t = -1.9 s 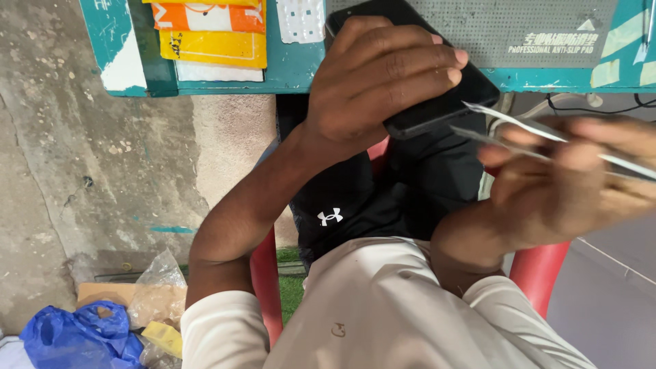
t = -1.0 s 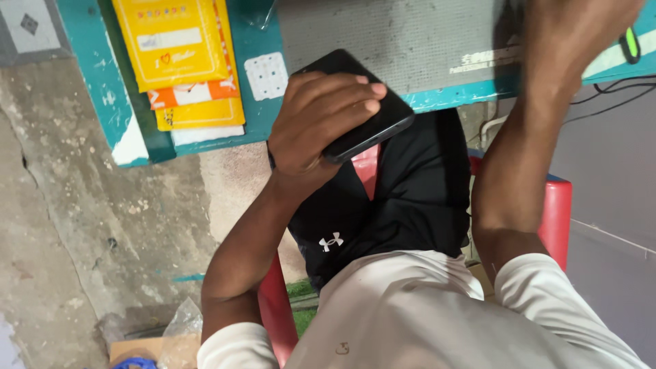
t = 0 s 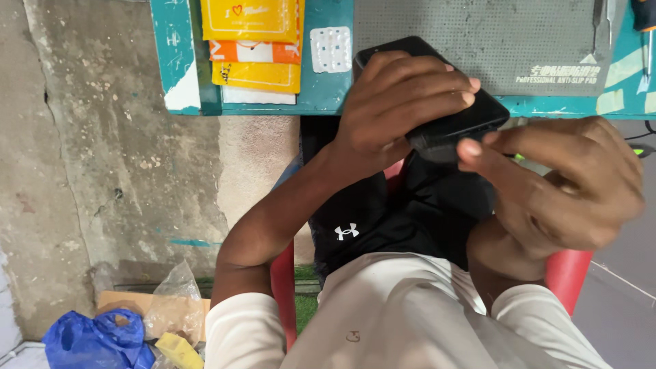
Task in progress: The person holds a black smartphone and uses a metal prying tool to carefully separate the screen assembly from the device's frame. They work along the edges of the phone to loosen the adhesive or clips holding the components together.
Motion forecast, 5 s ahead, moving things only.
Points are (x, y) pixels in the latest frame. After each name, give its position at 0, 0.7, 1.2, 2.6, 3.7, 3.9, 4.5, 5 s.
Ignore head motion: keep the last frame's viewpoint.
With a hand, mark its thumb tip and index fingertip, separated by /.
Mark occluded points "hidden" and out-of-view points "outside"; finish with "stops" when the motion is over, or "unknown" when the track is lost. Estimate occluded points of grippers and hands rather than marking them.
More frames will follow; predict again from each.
black and green toothbrush: (543, 154) (544, 140) (554, 135) (534, 139) (534, 146) (535, 141) (542, 140) (548, 137)
right hand: (458, 167)/(471, 150) (483, 149)/(480, 140) (489, 142)/(486, 130) (454, 153)/(452, 145) (453, 139)/(448, 123) (445, 144)/(442, 133) (444, 153)/(450, 135) (440, 168)/(441, 144)

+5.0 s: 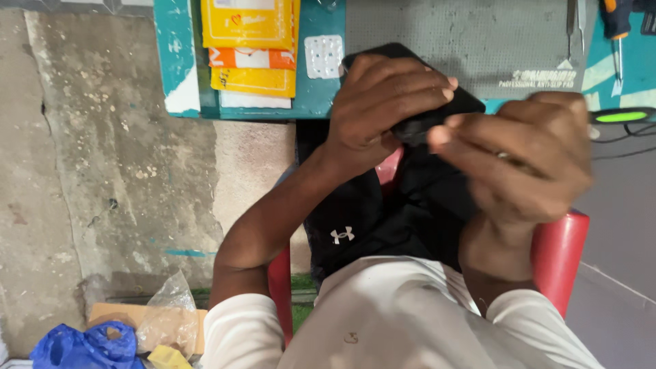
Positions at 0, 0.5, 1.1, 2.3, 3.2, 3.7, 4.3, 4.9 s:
black and green toothbrush: (525, 127) (528, 139) (444, 157) (434, 153) (435, 148) (422, 149) (434, 149) (460, 165)
left hand: (441, 127)/(445, 96) (436, 109)/(437, 82) (436, 113)/(447, 86) (446, 121)/(447, 92) (442, 120)/(446, 87) stops
right hand: (429, 160)/(428, 137) (497, 140)/(513, 134) (443, 151)/(450, 145) (437, 145)/(446, 142) (435, 140)/(445, 142) (411, 152)/(423, 155) (434, 138)/(442, 139) (466, 151)/(482, 146)

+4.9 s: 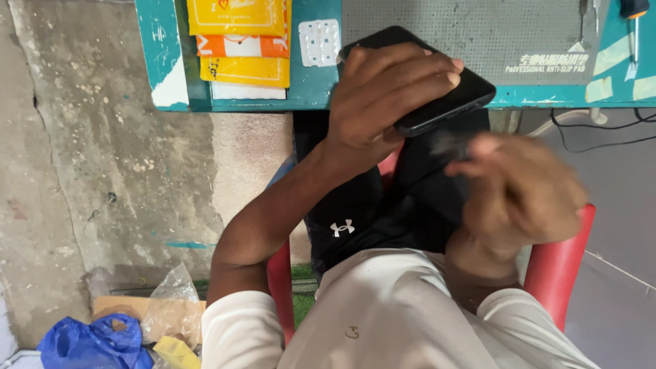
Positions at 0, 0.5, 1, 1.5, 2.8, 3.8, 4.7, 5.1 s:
black smartphone: (420, 81) (446, 125) (479, 104) (426, 211) (444, 50) (434, 58) stops
black and green toothbrush: (466, 159) (528, 148) (579, 163) (496, 171) (509, 117) (497, 105) (498, 115) (500, 106)
left hand: (444, 110)/(449, 77) (457, 139)/(459, 113) (445, 141)/(436, 86) (390, 247)/(437, 197) (490, 71)/(501, 35) (482, 83)/(496, 53) (485, 87)/(498, 55) (487, 90)/(502, 54)
right hand: (473, 143)/(490, 139) (462, 134)/(489, 102) (541, 149)/(533, 94) (480, 165)/(415, 169) (525, 83)/(540, 70) (509, 89)/(520, 88) (515, 98)/(523, 89) (509, 91)/(521, 88)

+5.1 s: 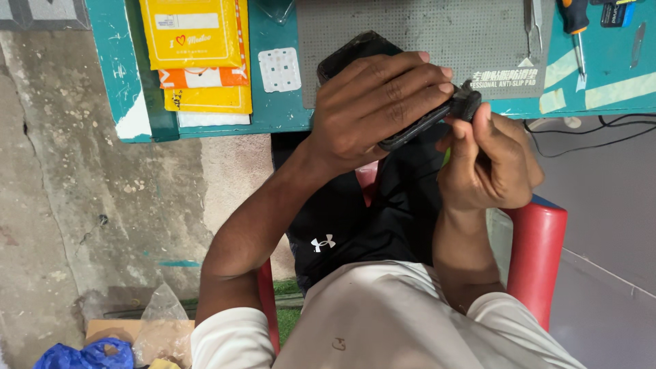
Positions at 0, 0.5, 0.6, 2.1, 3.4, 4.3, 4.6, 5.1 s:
black and green toothbrush: (458, 128) (453, 124) (454, 123) (459, 137) (449, 114) (505, 74) (474, 119) (460, 112)
left hand: (440, 116)/(449, 83) (439, 111)/(446, 83) (436, 111)/(444, 85) (435, 110)/(443, 76) (435, 107)/(440, 76) (429, 99)/(436, 67) (434, 109)/(442, 74) (434, 105)/(441, 70)
right hand: (466, 114)/(476, 111) (451, 115)/(465, 113) (451, 115)/(466, 113) (463, 112)/(475, 106) (444, 103)/(459, 101) (499, 77)/(509, 71) (480, 108)/(496, 93) (460, 104)/(479, 89)

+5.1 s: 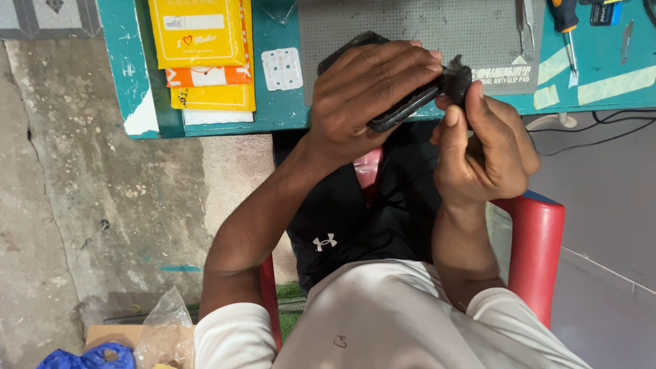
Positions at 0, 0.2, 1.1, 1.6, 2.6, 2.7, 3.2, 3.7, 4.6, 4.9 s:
black and green toothbrush: (455, 107) (455, 105) (473, 126) (452, 99) (445, 102) (445, 101) (452, 125) (446, 100) (445, 98) (452, 143)
left hand: (430, 101)/(436, 67) (431, 102)/(436, 68) (427, 84)/(432, 56) (427, 89)/(434, 60) (430, 93)/(432, 62) (431, 92)/(431, 59) (428, 86)/(432, 56) stops
right hand: (455, 100)/(472, 84) (455, 98)/(471, 81) (482, 104)/(491, 81) (452, 97)/(469, 78) (445, 95)/(460, 81) (446, 93)/(458, 80) (460, 100)/(471, 81) (448, 95)/(462, 84) (442, 89)/(458, 78) (460, 112)/(467, 94)

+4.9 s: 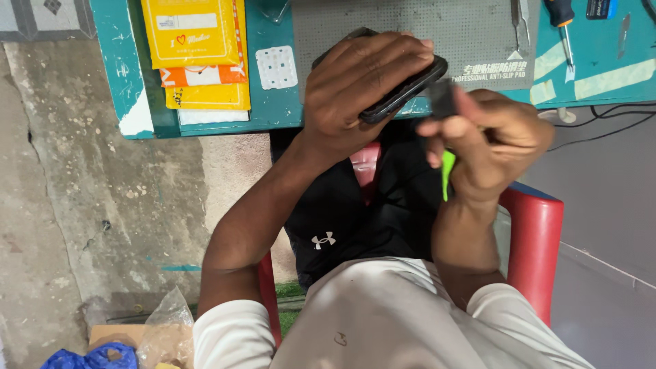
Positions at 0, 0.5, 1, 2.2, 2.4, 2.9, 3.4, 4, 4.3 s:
black and green toothbrush: (446, 141) (445, 103) (438, 96) (464, 80) (450, 100) (454, 83) (452, 97) (461, 86) (470, 79)
right hand: (453, 110)/(461, 92) (448, 91)/(461, 77) (434, 88)/(450, 76) (460, 69)/(473, 59) (449, 86)/(462, 84) (455, 70)/(467, 67) (450, 82)/(463, 79) (458, 81)/(469, 70) (467, 76)/(479, 65)

